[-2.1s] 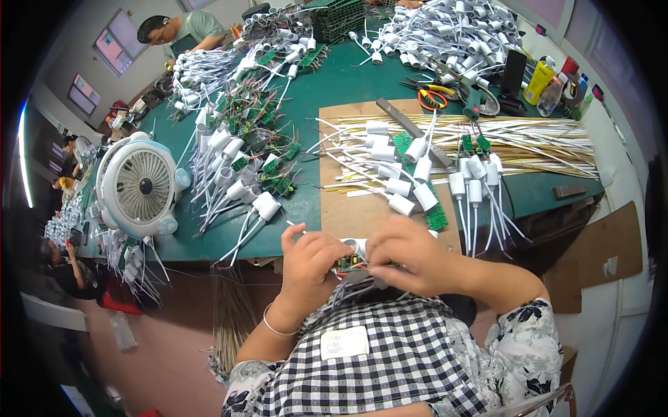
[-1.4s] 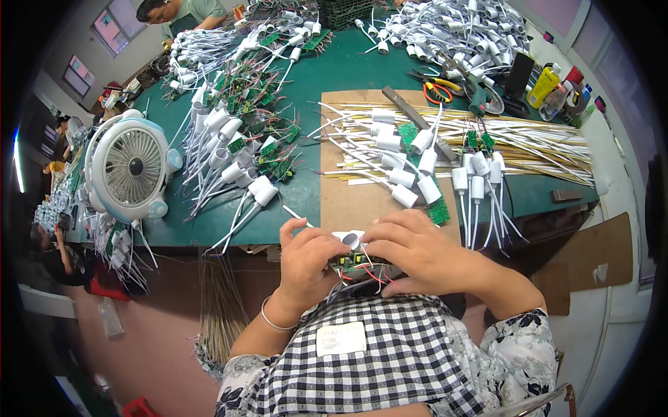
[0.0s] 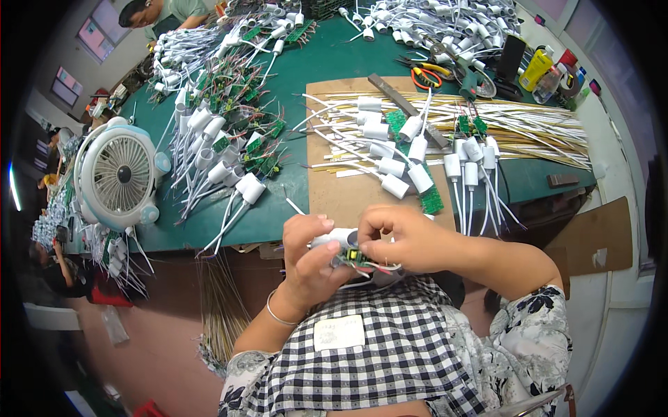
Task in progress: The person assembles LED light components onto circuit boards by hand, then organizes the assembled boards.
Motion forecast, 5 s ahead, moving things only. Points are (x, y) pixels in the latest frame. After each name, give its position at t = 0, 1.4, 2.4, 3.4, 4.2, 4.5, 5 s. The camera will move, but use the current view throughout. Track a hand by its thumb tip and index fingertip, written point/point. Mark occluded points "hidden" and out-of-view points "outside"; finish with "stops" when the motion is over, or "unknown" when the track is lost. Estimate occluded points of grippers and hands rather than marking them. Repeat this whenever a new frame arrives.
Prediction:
green circuit board strip with white sockets: (355, 256) (348, 227) (384, 234) (386, 219) (370, 206) (358, 221) (348, 212)
left hand: (363, 260)/(342, 246) (351, 228)/(341, 212) (348, 239)/(351, 221) (352, 224)/(348, 211) (327, 215)/(324, 194) (328, 227)/(325, 213) (331, 219)/(330, 205)
right hand: (362, 251)/(365, 250) (352, 235)/(359, 216) (396, 197)/(382, 187) (432, 222)/(431, 177) (416, 174)/(385, 164) (385, 243)/(372, 216) (381, 226)/(390, 215)

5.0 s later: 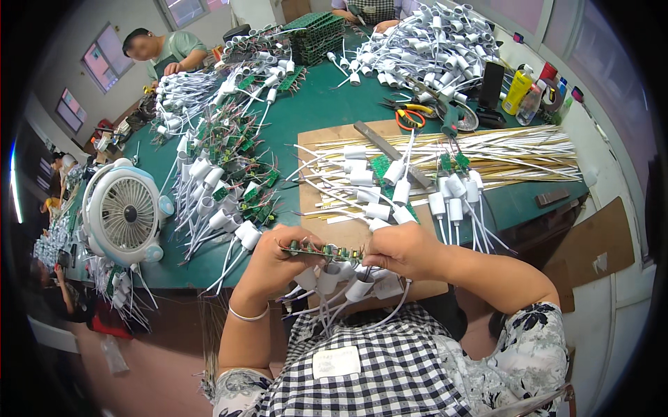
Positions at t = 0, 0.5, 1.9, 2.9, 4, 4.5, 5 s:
green circuit board strip with white sockets: (336, 254) (350, 268) (335, 254) (327, 242) (340, 244) (349, 262) (350, 281)
left hand: (321, 261)/(319, 249) (310, 270)/(316, 263) (318, 259)/(318, 246) (313, 242)/(306, 235) (318, 252)/(311, 242) (316, 275)/(318, 263) (322, 286)/(326, 289)
right hand: (366, 265)/(375, 255) (405, 261)/(391, 228) (366, 261)/(373, 249) (358, 246)/(360, 238) (370, 249)/(366, 222) (415, 218)/(413, 220) (391, 265)/(381, 259)

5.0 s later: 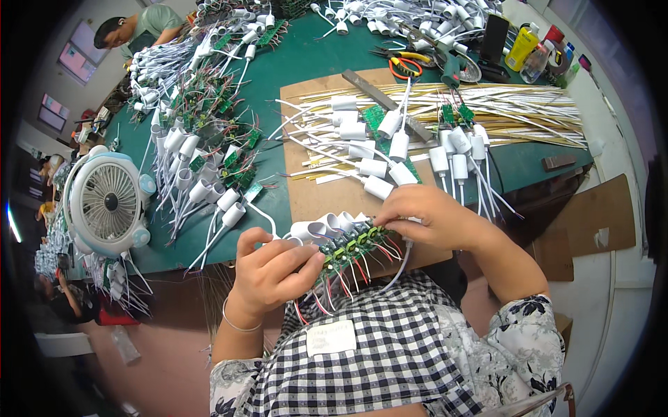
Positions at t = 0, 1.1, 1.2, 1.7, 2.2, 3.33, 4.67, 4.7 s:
green circuit board strip with white sockets: (344, 250) (317, 210) (321, 207) (327, 206) (334, 212) (339, 211) (335, 196) (335, 196)
left hand: (312, 258)/(317, 262) (298, 212)/(289, 205) (300, 209)/(291, 202) (296, 205)/(288, 194) (302, 224)/(296, 211) (300, 226)/(293, 214) (288, 199)/(280, 184) (288, 201)/(280, 186)
right hand: (390, 231)/(379, 223) (365, 207)/(366, 199) (366, 201)/(368, 194) (391, 211)/(379, 195) (398, 207)/(399, 203) (395, 202)/(401, 194) (462, 125)/(431, 117) (471, 124)/(437, 112)

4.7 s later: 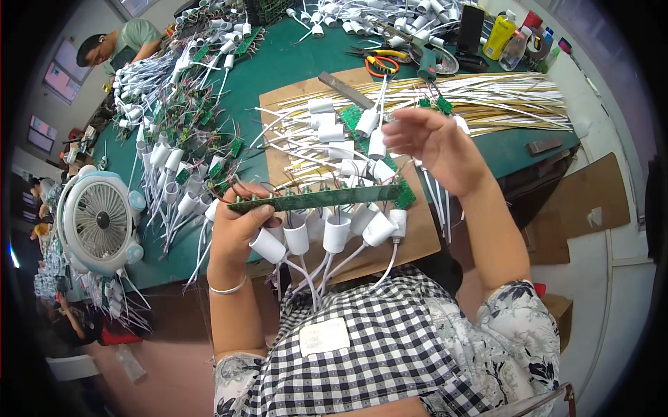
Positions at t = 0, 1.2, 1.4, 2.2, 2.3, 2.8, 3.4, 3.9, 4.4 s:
green circuit board strip with white sockets: (316, 199) (285, 167) (273, 177) (276, 185) (280, 200) (295, 253) (285, 239) (273, 180) (287, 180)
small circuit board with one white socket: hidden hidden (365, 146) (342, 172) hidden hidden hidden (367, 147) (495, 102)
left hand: (271, 207)/(262, 193) (246, 179)/(240, 178) (245, 188)/(236, 187) (243, 198)/(234, 190) (250, 222)/(241, 210) (253, 271)/(248, 269) (250, 258)/(238, 244) (249, 194)/(247, 180) (261, 194)/(261, 181)
right hand: (445, 116)/(410, 107) (347, 143)/(348, 144) (369, 129)/(364, 132) (333, 169)/(319, 151) (342, 179)/(327, 161) (355, 211)/(338, 208) (354, 222)/(332, 198) (359, 114)/(351, 122) (484, 92)/(487, 76)

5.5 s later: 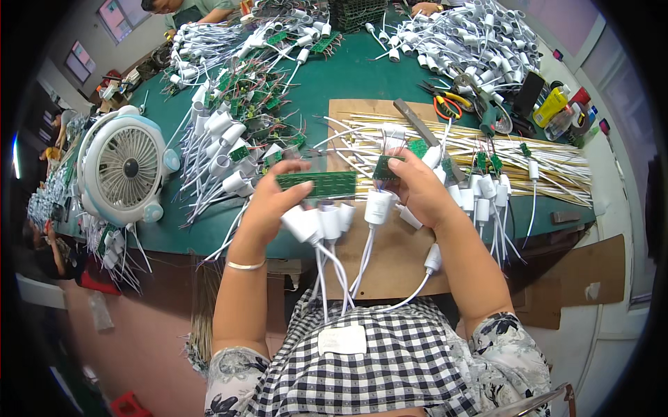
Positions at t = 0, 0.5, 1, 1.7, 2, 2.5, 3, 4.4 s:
green circuit board strip with white sockets: (318, 186) (365, 191) (362, 192) (352, 207) (358, 257) (359, 229) (308, 221) (349, 209)
small circuit board with one white socket: hidden hidden hidden hidden hidden hidden (558, 186) (542, 171)
circuit board piece with two white sockets: (382, 190) (334, 242) (199, 216) (272, 187) stops
left hand: (309, 186)/(305, 165) (338, 213)/(339, 177) (143, 171)/(177, 168) (326, 215)/(338, 195) (333, 264)/(350, 231) (344, 241)/(351, 219) (293, 232)/(294, 205) (352, 211)/(354, 196)
right hand: (390, 163)/(378, 159) (329, 229)/(331, 203) (352, 230)/(361, 195) (403, 226)/(413, 199) (388, 257)/(383, 230) (386, 224)/(382, 220) (559, 159)/(558, 156) (364, 212)/(359, 201)

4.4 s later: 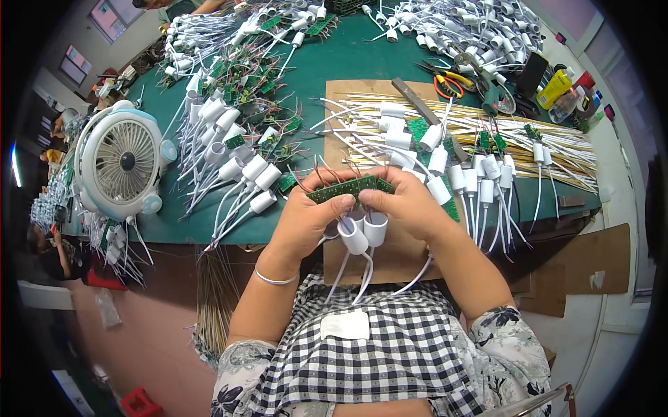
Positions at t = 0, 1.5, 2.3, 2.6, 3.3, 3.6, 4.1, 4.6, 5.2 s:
green circuit board strip with white sockets: (348, 190) (362, 193) (352, 162) (227, 64) hidden hidden hidden hidden hidden
green circuit board strip with white sockets: (420, 158) (420, 158) (420, 158) (420, 158) (420, 158) (420, 158) (425, 178) (394, 150) (379, 250)
left hand: (351, 193)/(352, 176) (359, 184)/(368, 161) (367, 90)/(303, 12) (234, 117)/(205, 38) (250, 171)/(216, 126) (337, 177)/(326, 125) (403, 206)/(410, 166) (372, 239)/(369, 198) (347, 229)/(347, 220)
right hand: (363, 193)/(358, 182) (353, 200)/(353, 190) (314, 155)/(323, 102) (206, 31)/(219, 26) (443, 169)/(452, 146) (429, 200)/(435, 178) (441, 191)/(446, 184) (430, 194)/(430, 171) (426, 289)/(426, 274)

